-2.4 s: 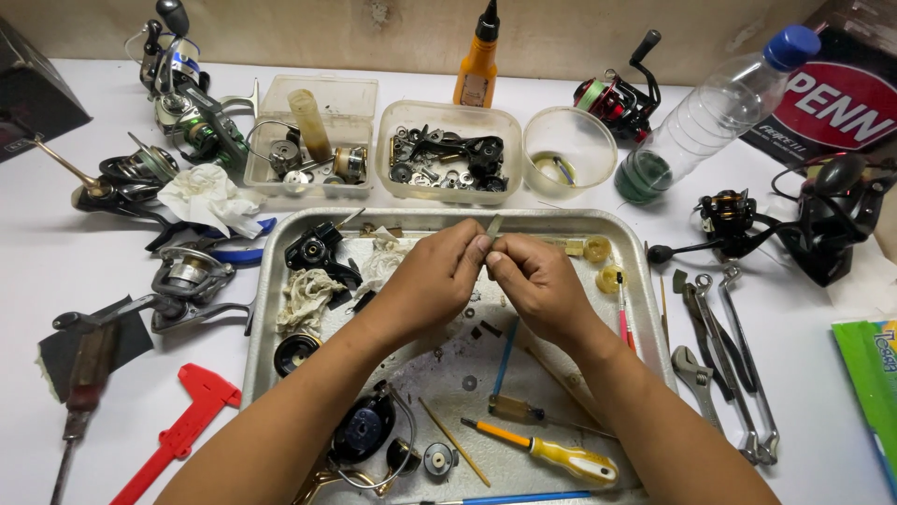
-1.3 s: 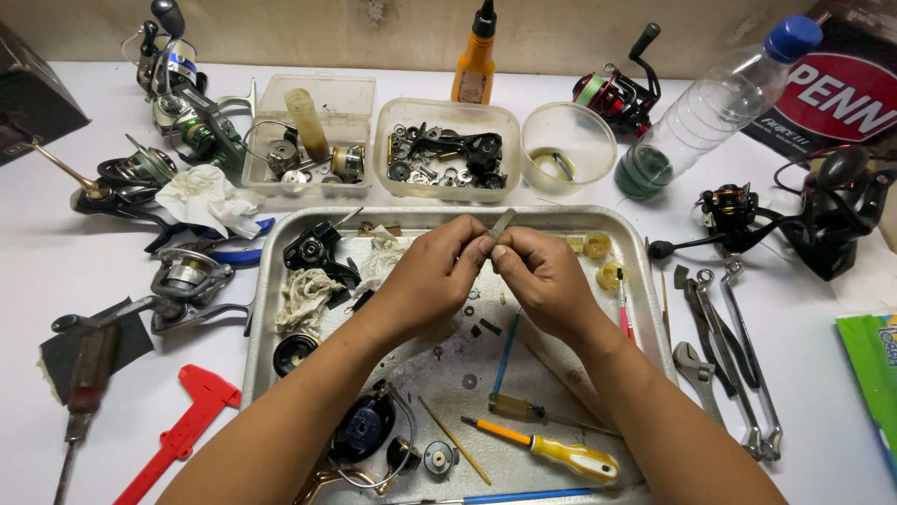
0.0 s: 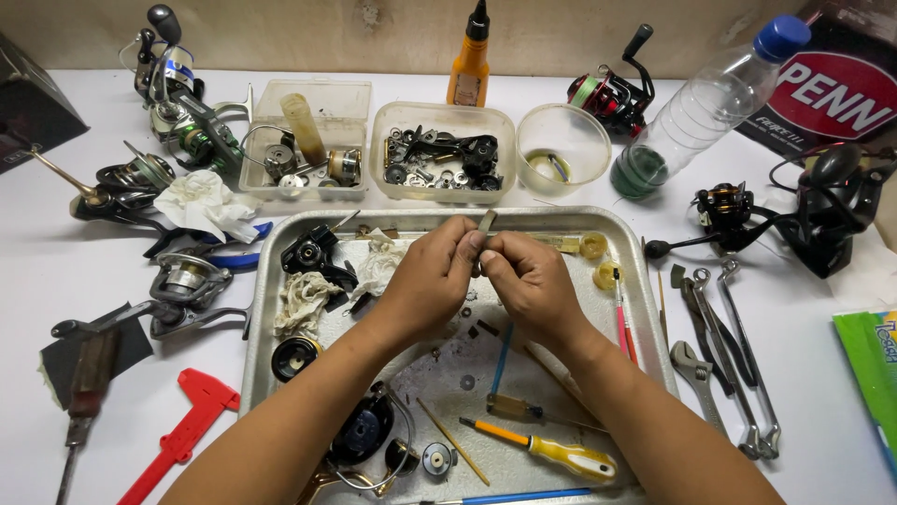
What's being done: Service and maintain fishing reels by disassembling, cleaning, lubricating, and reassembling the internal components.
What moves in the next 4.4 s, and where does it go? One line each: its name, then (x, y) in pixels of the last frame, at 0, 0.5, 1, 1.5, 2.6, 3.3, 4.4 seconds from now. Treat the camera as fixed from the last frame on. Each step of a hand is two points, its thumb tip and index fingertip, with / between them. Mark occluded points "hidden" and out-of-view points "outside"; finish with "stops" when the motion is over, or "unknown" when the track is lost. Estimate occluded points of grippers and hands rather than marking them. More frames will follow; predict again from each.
right hand: (489, 245)/(488, 273) (491, 246)/(489, 272) (491, 245)/(486, 270) (492, 247)/(489, 273) (507, 237)/(495, 259) (490, 246)/(485, 255) (502, 238)/(490, 257)

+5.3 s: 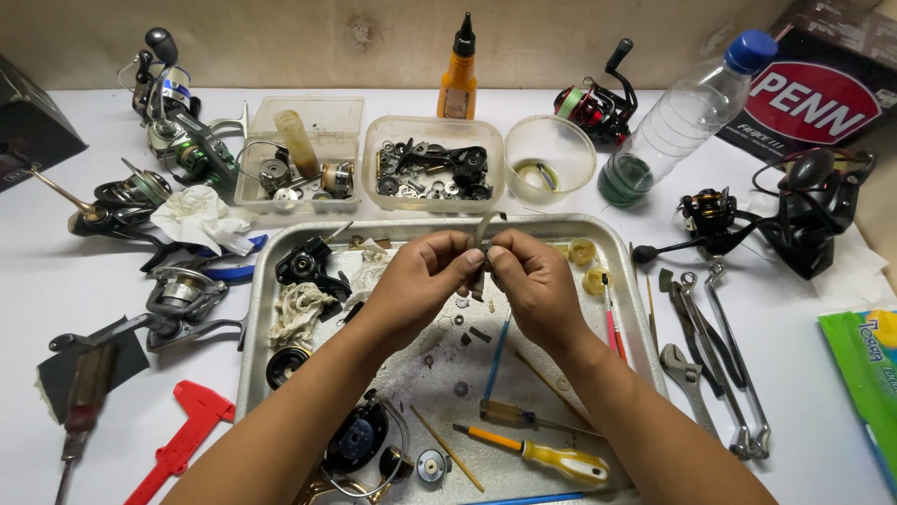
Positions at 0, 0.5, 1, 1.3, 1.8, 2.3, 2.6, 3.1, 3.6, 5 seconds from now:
thin sandpaper strip: (479, 248) (474, 244) (466, 232) (473, 243) (461, 222) (465, 225) (472, 235) (472, 246) (464, 241) (472, 246)
small round metal reel part: (485, 258) (491, 252) (497, 246) (486, 248) (480, 242) (482, 240) (479, 251) hidden hidden hidden
left hand: (485, 250)/(488, 258) (476, 246)/(485, 253) (469, 238)/(475, 234) (476, 242)/(479, 235) (466, 231)/(468, 225) (469, 237)/(467, 224) (480, 245)/(478, 237) (466, 250)/(472, 249) (460, 250)/(465, 245) (467, 251)/(472, 249)
right hand: (488, 248)/(478, 270) (491, 245)/(480, 265) (508, 234)/(493, 253) (496, 241)/(487, 259) (494, 240)/(490, 228) (490, 241)/(493, 225) (479, 248)/(480, 228) (480, 251)/(479, 255) (470, 247)/(467, 261) (484, 242)/(476, 266)

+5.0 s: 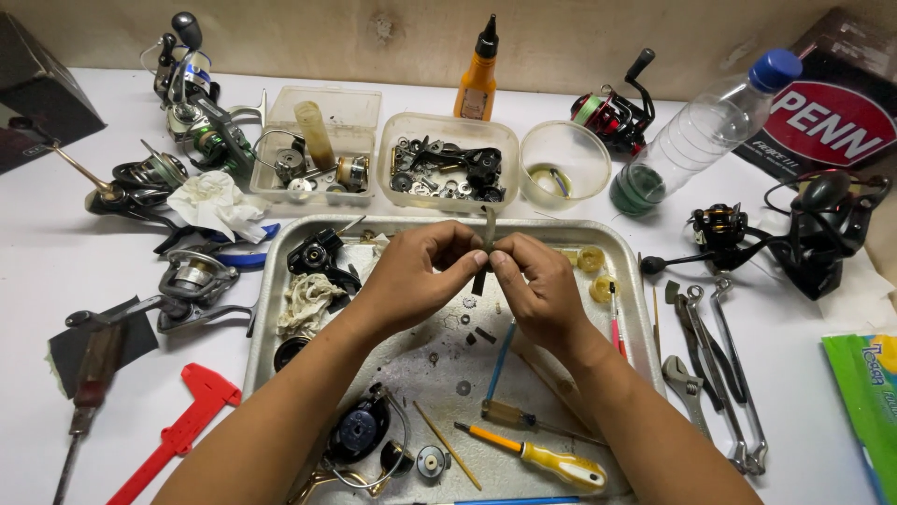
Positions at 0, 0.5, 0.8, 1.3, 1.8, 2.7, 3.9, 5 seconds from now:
thin sandpaper strip: (486, 248) (486, 248) (488, 248) (485, 249) (484, 247) (490, 249) (470, 255) (459, 242)
left hand: (481, 253)/(486, 251) (483, 250)/(487, 250) (484, 249)/(489, 250) (479, 250)/(485, 252) (479, 252)/(483, 251) (483, 248)/(491, 247) (466, 255)/(469, 260) (453, 240)/(459, 250)
right hand: (499, 245)/(489, 268) (498, 245)/(488, 269) (497, 246)/(490, 270) (496, 245)/(488, 269) (493, 245)/(486, 268) (501, 243)/(495, 261) (482, 256)/(476, 274) (467, 244)/(461, 261)

